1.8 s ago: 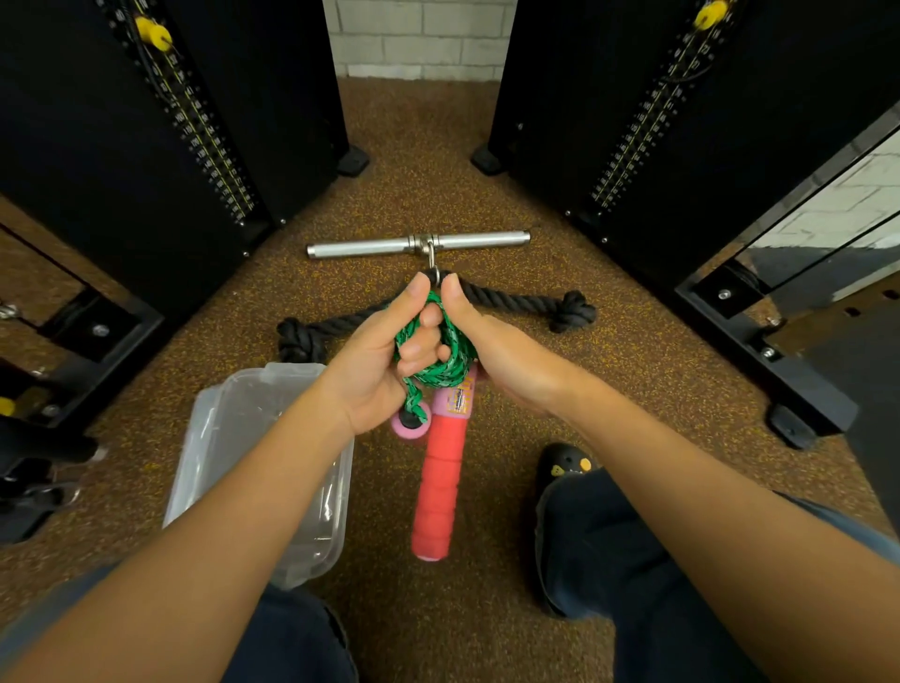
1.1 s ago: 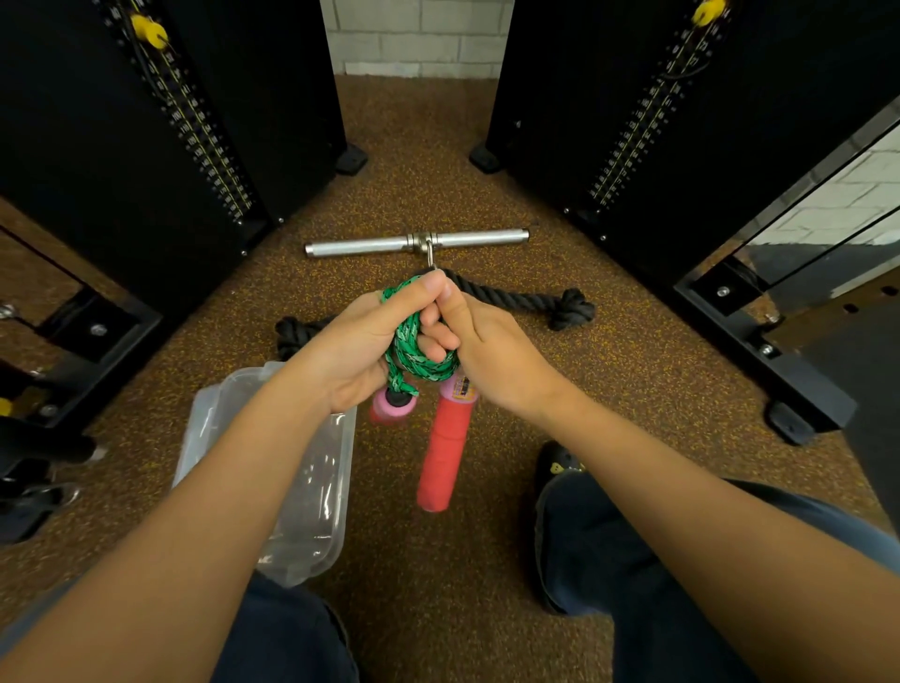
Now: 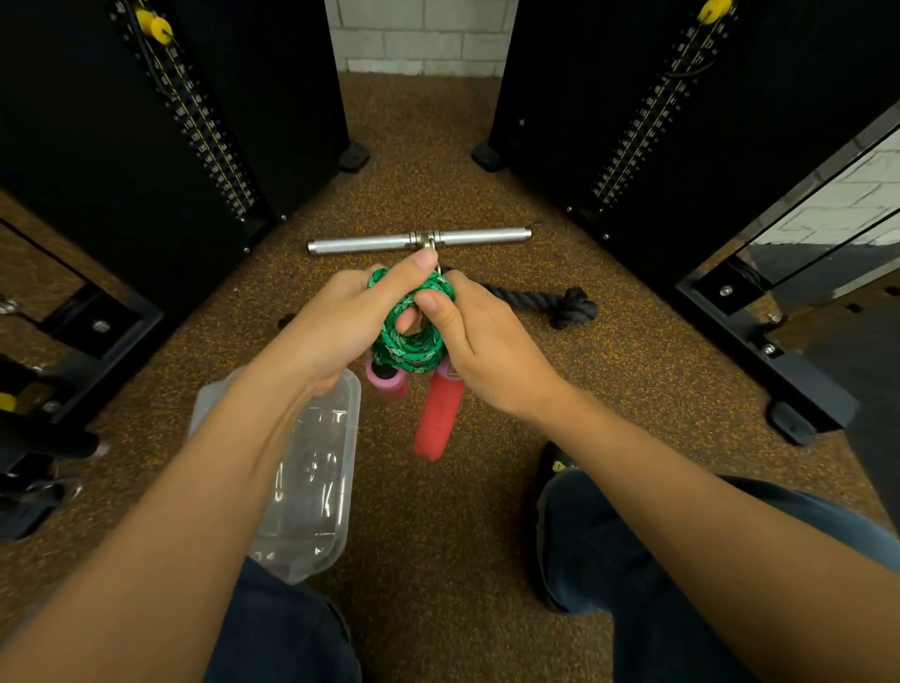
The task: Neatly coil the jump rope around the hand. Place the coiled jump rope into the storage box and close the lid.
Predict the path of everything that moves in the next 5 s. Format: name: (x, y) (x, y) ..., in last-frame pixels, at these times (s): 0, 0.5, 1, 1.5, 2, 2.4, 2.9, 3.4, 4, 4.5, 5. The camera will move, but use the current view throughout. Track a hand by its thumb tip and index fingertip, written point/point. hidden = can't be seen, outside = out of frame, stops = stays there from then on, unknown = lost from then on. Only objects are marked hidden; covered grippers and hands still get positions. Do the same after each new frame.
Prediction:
green jump rope with red and pink handles: (419, 355) (419, 373) (411, 350) (394, 358) (289, 373) (306, 395) (244, 378) (221, 423) (199, 415) (227, 419) (277, 445)
left hand: (441, 251)/(407, 332) (416, 253)/(420, 286) (411, 330)/(415, 301) (340, 349)/(343, 324) (233, 347)/(239, 308) (267, 365)/(320, 351) (282, 407)/(227, 337) (216, 466)/(205, 399) (220, 461)/(231, 424) (260, 437)/(259, 437) (301, 456)/(295, 446)
right hand: (419, 289)/(427, 314) (388, 343)/(402, 310) (387, 277)/(383, 265) (398, 273)/(369, 271) (289, 277)/(274, 278) (280, 303)/(287, 294) (191, 273)/(215, 269) (196, 332)/(193, 340) (187, 337)/(179, 336) (228, 344)/(223, 336) (276, 406)/(277, 381)

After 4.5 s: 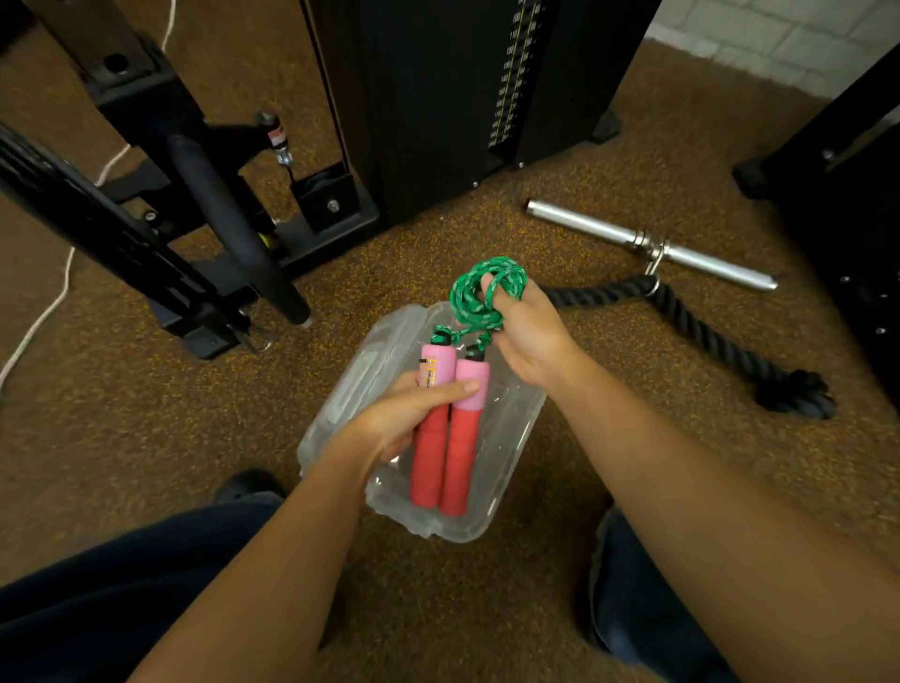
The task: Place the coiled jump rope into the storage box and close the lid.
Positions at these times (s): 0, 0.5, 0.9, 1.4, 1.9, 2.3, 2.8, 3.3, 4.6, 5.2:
green jump rope with red and pink handles: (461, 359) (455, 395) (454, 408) (455, 418) (458, 407) (462, 406) stops
clear plastic lid with white handle: (354, 390) (354, 390) (354, 390) (354, 390) (354, 390) (354, 390) (354, 390) (360, 385) (443, 417) (442, 421)
left hand: (476, 390)/(474, 390) (473, 417)/(463, 401) (471, 405)/(453, 404) (464, 449)/(446, 420) (439, 440)/(436, 405) (431, 432)/(431, 421) (454, 337)/(467, 333) (344, 345)/(356, 338) (375, 416)/(342, 404) (386, 437)/(351, 415)
right hand: (481, 281)/(476, 270) (465, 355)/(470, 330) (461, 372)/(468, 363) (463, 377)/(487, 372) (472, 403)/(477, 408) (471, 407)/(484, 411) (430, 377)/(437, 379) (355, 385)/(396, 377) (516, 420)/(524, 422) (480, 342)/(492, 311)

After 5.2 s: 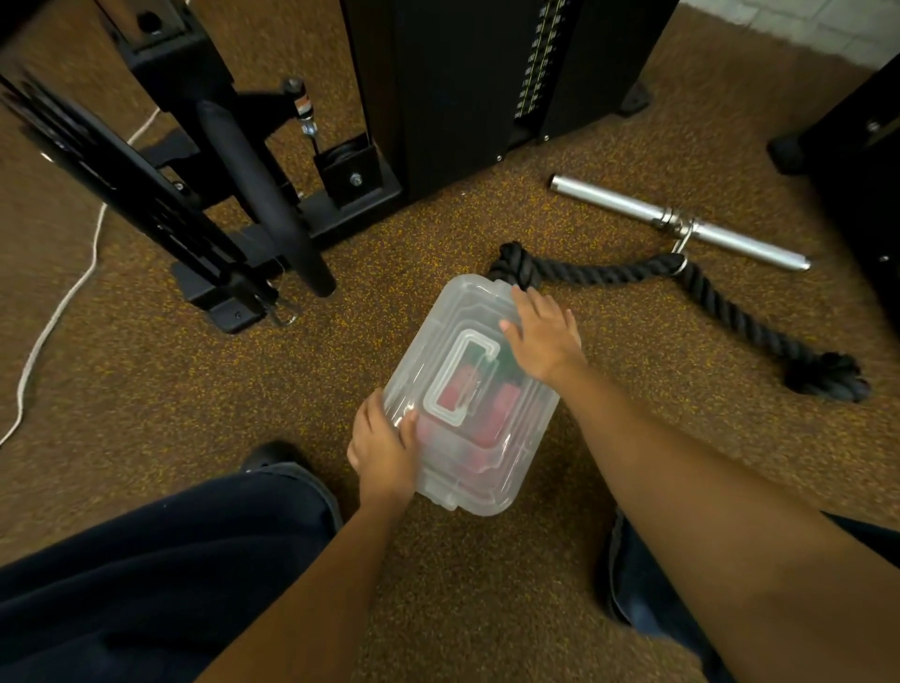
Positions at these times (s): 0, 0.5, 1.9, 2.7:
green jump rope with red and pink handles: (482, 393) (490, 397) (488, 439) (489, 433)
clear plastic storage box: (474, 403) (488, 401) (495, 427) (495, 424)
clear plastic lid with white handle: (471, 391) (485, 392) (497, 416) (497, 414)
left hand: (411, 409)/(376, 387) (398, 410)/(409, 426) (415, 386)/(384, 387) (413, 384)/(382, 385)
right hand: (505, 317)/(517, 286) (553, 314)/(564, 297) (583, 412)/(602, 423) (589, 409)/(609, 407)

